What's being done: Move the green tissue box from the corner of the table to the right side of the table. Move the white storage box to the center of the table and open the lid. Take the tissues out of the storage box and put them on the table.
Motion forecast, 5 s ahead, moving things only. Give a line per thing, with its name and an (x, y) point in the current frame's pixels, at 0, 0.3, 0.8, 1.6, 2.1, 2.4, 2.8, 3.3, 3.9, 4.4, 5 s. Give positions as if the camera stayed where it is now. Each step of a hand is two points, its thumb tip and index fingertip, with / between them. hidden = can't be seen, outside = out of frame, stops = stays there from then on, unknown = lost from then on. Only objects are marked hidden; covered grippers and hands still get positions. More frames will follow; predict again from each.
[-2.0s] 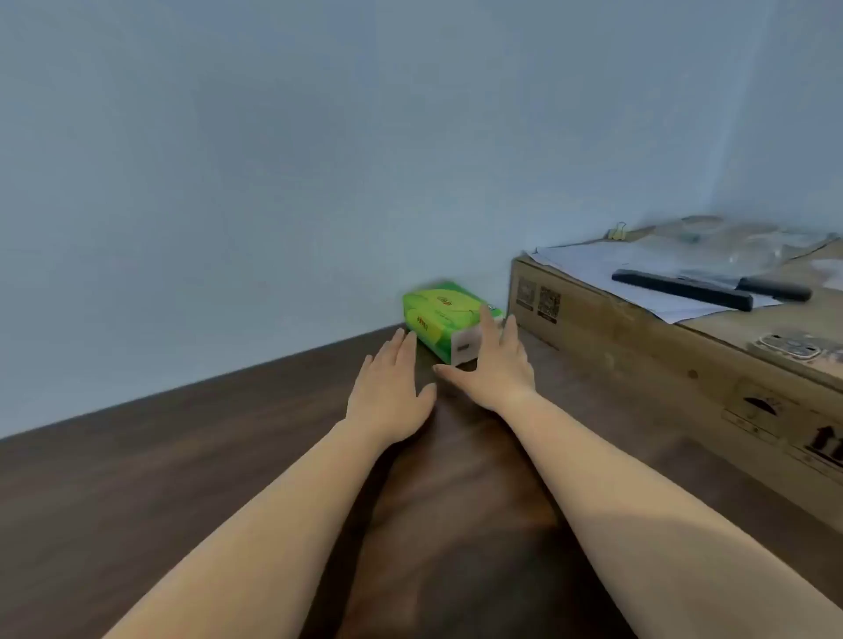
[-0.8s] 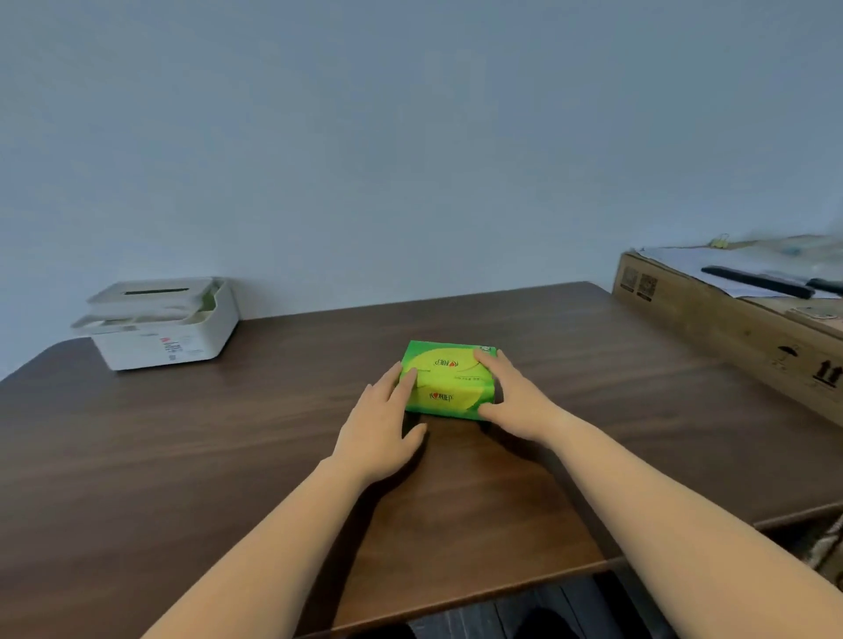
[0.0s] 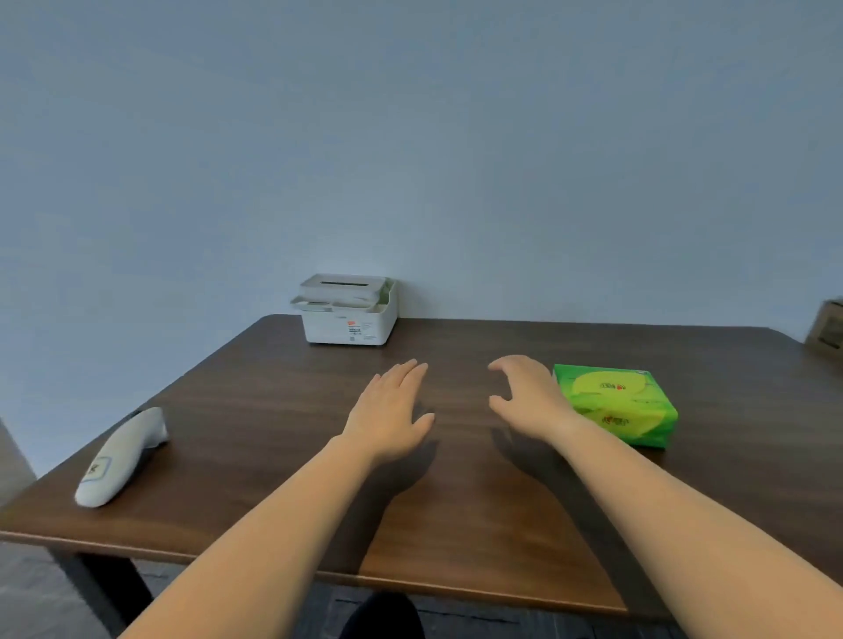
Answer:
white storage box: (349, 320) (349, 320) (349, 320) (385, 364) (424, 395) (422, 384) stops
white slotted lid: (341, 290) (341, 290) (341, 290) (374, 322) (409, 344) (411, 345) (412, 346) (311, 329) (295, 390) (285, 396) (285, 396)
left hand: (432, 409)/(424, 358) (341, 386)/(331, 344) (328, 351)/(316, 320) (365, 379)/(359, 335) (404, 388)/(405, 366) (402, 381)/(404, 369) (389, 370)/(399, 369) (316, 352)/(313, 362) (317, 398)/(315, 409) (353, 362)/(355, 361) (368, 353)/(365, 343)
right hand: (493, 397)/(490, 366) (401, 374)/(403, 346) (371, 319)/(374, 313) (423, 352)/(422, 359) (474, 383)/(472, 387) (473, 386)/(471, 387) (474, 386)/(473, 385) (453, 384)/(455, 368) (432, 388)/(437, 372) (434, 354)/(439, 349) (410, 342)/(412, 357)

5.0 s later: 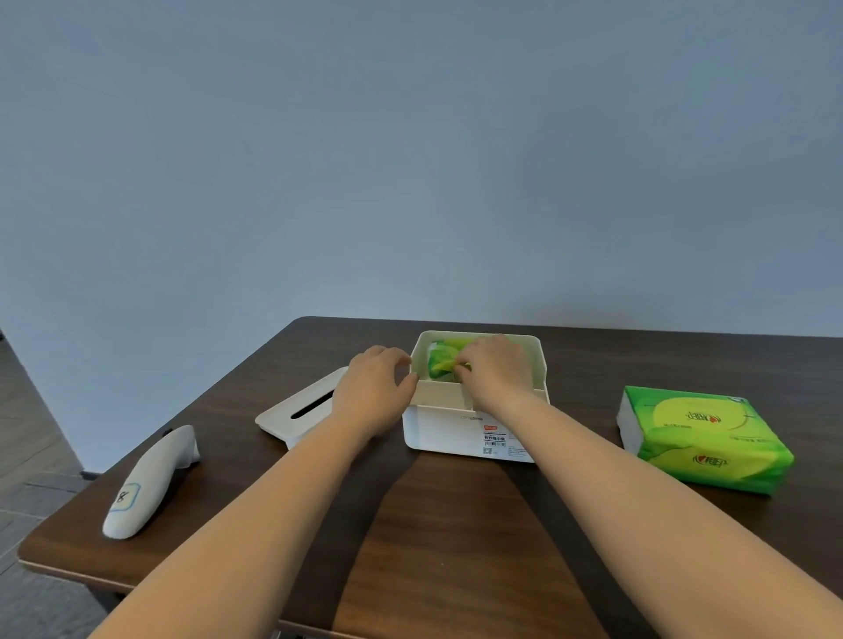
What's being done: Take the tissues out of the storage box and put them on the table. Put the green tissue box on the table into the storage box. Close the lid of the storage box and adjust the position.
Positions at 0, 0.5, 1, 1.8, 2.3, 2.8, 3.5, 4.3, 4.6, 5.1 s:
full green tissue pack: (703, 439) (703, 439) (703, 439) (715, 442) (617, 373) (480, 347) (454, 357) (468, 360) stops
white slotted lid: (314, 407) (314, 407) (314, 407) (314, 407) (314, 407) (314, 407) (314, 407) (331, 403) (334, 384) (404, 308)
crumpled green tissue pack: (461, 357) (573, 303) (643, 366) (644, 380) stops
left hand: (413, 371)/(409, 358) (492, 361)/(489, 347) (607, 377)/(602, 361) (694, 476)/(646, 397) (591, 389)/(560, 333) (461, 365)/(438, 315) (438, 368)/(436, 347) (327, 453)/(324, 450) (311, 416)/(305, 419) (375, 366)/(373, 364)
right hand: (460, 358)/(460, 374) (586, 319)/(578, 326) (678, 355)/(667, 359) (721, 469)/(746, 405) (614, 391)/(647, 331) (494, 363)/(510, 318) (472, 362)/(479, 344) (365, 399)/(365, 386) (370, 381)/(371, 362) (456, 329)/(459, 331)

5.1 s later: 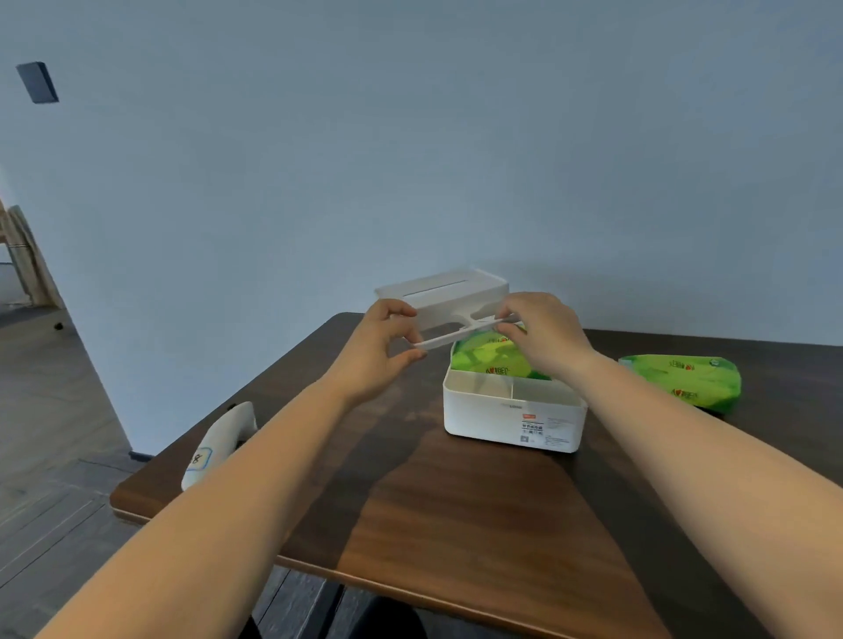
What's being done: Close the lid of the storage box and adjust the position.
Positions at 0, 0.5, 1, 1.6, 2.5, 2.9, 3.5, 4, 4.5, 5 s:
white slotted lid: (445, 303) (519, 339) (516, 352) stops
left hand: (423, 352)/(422, 350) (463, 373)/(459, 375) (460, 383)/(454, 386) (458, 386)/(450, 390) (496, 343)/(479, 314) (500, 348)/(481, 330) (499, 350)/(483, 333) (506, 334)/(484, 313) (504, 338)/(485, 317) (496, 357)/(469, 333)
right hand: (499, 321)/(502, 324) (544, 373)/(558, 377) (537, 391)/(555, 396) (543, 389)/(548, 393) (528, 352)/(551, 338) (524, 351)/(553, 335) (524, 352)/(550, 338) (518, 337)/(550, 321) (517, 338)/(545, 322) (532, 359)/(555, 338)

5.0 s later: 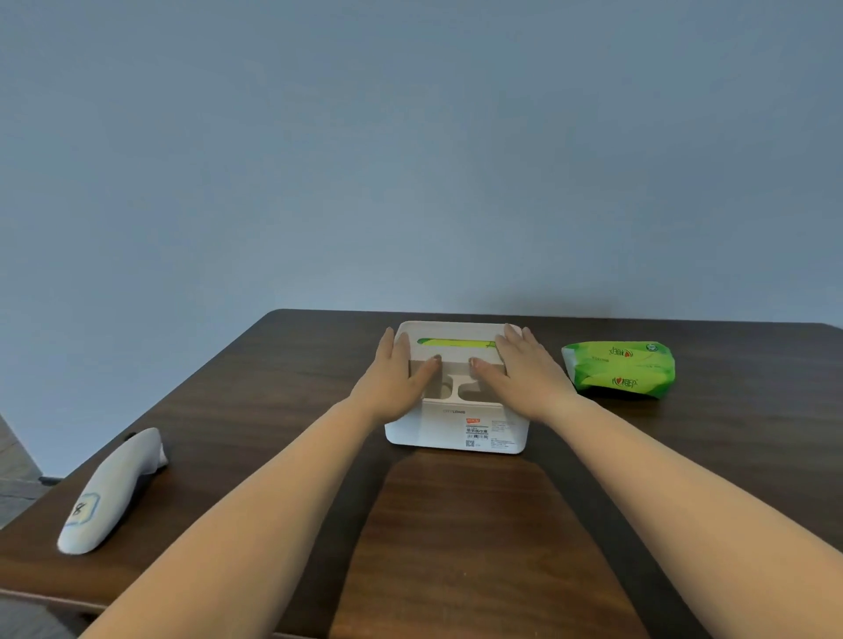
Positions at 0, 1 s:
full green tissue pack: (457, 344) (470, 314)
white storage box: (456, 406) (471, 369)
white slotted lid: (457, 357) (470, 325)
right hand: (474, 359)/(498, 333) (486, 365)/(521, 335)

